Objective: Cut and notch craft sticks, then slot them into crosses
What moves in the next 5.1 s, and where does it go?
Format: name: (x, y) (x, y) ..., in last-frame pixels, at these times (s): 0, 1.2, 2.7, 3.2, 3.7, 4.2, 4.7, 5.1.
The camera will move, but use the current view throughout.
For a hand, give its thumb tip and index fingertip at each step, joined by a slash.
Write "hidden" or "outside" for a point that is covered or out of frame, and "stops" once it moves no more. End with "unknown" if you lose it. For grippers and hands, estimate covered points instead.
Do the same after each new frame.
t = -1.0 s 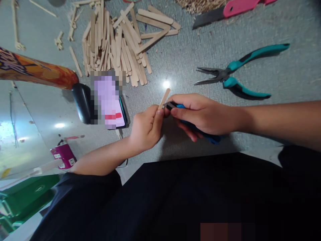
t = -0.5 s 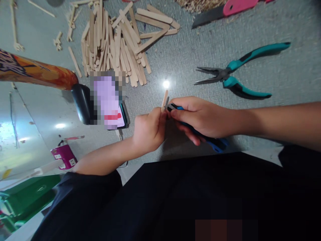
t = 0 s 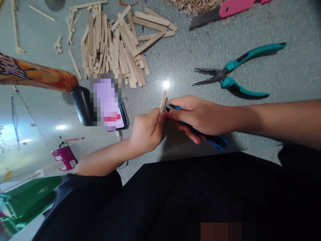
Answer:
blue and black utility knife: (195, 129) (191, 124) (196, 130) (192, 126) stops
right hand: (164, 115)/(179, 121) (162, 115)/(173, 117) (166, 118)/(177, 124) (164, 116)/(174, 121) (164, 113)/(174, 120) (163, 115)/(175, 118) (162, 112)/(174, 116) (163, 116)/(175, 118)

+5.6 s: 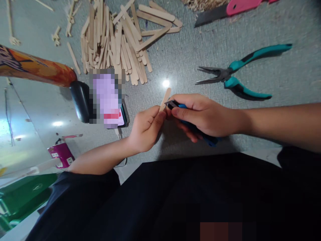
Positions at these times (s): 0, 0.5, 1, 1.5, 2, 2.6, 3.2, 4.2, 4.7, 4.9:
blue and black utility knife: (192, 125) (192, 124) (192, 124) (192, 125) (193, 123) (194, 124) (195, 123) (195, 125) (198, 136) (199, 136)
left hand: (170, 113)/(165, 124) (170, 114)/(164, 124) (169, 111)/(167, 122) (170, 112)/(166, 124) (175, 111)/(165, 124) (167, 108)/(167, 122) (169, 102)/(163, 118) (168, 109)/(166, 123) (172, 114)/(163, 130) (172, 114)/(163, 130)
right hand: (166, 112)/(178, 118) (166, 114)/(176, 119) (169, 112)/(177, 118) (170, 113)/(178, 120) (167, 114)/(177, 118) (168, 114)/(177, 117) (164, 110)/(175, 114) (162, 116)/(177, 118) (164, 120)/(179, 125) (165, 120)/(180, 126)

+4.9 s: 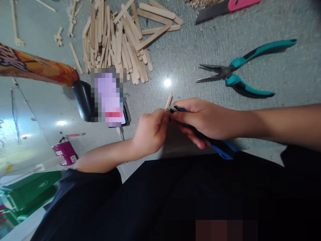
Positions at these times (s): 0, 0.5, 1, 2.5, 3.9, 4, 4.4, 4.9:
blue and black utility knife: (200, 135) (196, 125) (197, 125) (204, 133) (214, 113) (208, 118) (203, 120) (195, 121)
left hand: (172, 112)/(163, 129) (174, 109)/(167, 125) (176, 112)/(167, 127) (176, 115)/(164, 129) (173, 109)/(169, 122) (170, 109)/(170, 121) (169, 109)/(170, 121) (174, 107)/(166, 121)
right hand: (166, 119)/(181, 124) (163, 116)/(176, 119) (164, 118)/(174, 120) (163, 120)/(183, 125) (173, 117)/(178, 119) (169, 116)/(175, 118) (167, 116)/(175, 118) (166, 109)/(175, 114)

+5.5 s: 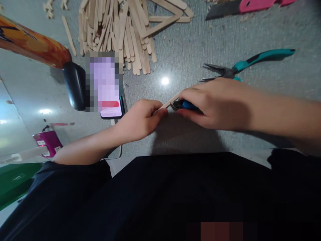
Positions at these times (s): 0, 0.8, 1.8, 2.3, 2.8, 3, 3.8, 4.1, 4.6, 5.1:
blue and black utility knife: (190, 105) (176, 108) (175, 109) (177, 110) (171, 110) (172, 108) stops
left hand: (168, 110)/(155, 123) (166, 109)/(160, 123) (166, 110)/(159, 123) (163, 116)/(157, 124) (159, 114)/(157, 123) (162, 112)/(157, 122) (166, 109)/(161, 122) (167, 110)/(161, 122) (166, 110)/(161, 122) (164, 112)/(160, 122)
right hand: (179, 109)/(181, 105) (177, 113)/(185, 112) (174, 111)/(189, 113) (175, 113)/(198, 115) (180, 107)/(185, 109) (180, 106)/(185, 108) (178, 109)/(187, 107) (178, 109)/(187, 106) (178, 108)/(188, 107) (182, 106)/(185, 110)

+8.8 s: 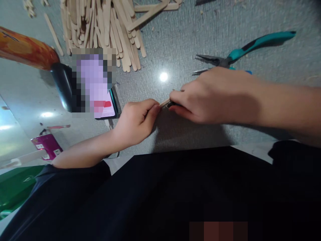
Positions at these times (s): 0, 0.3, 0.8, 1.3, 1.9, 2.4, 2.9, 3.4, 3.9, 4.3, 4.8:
wooden craft stick: (165, 103) (170, 107) (174, 111) (176, 110) (174, 110) (173, 113) (175, 112) (175, 111) (177, 112) (179, 108) (177, 101)
blue and black utility knife: (172, 104) (187, 100) (210, 115) (184, 109) (185, 107) (186, 108) (186, 108) (184, 111) (184, 112) (182, 113) (181, 107)
left hand: (157, 105)/(157, 117) (157, 109)/(162, 106) (162, 120)/(167, 122) (166, 120)/(169, 120) (166, 125)/(168, 123) (163, 125)/(166, 129) (168, 130)/(171, 124) (169, 130)/(171, 125) (169, 131)/(172, 125) (170, 133)/(171, 129) (170, 113)/(169, 114)
right hand: (174, 108)/(185, 105) (175, 107)/(200, 107) (178, 101)/(194, 112) (182, 112)/(194, 122) (181, 111)/(191, 121) (190, 117)/(194, 125) (183, 114)/(190, 120) (181, 118)/(187, 124) (181, 115)/(186, 123) (185, 123)/(185, 126) (178, 114)/(188, 107)

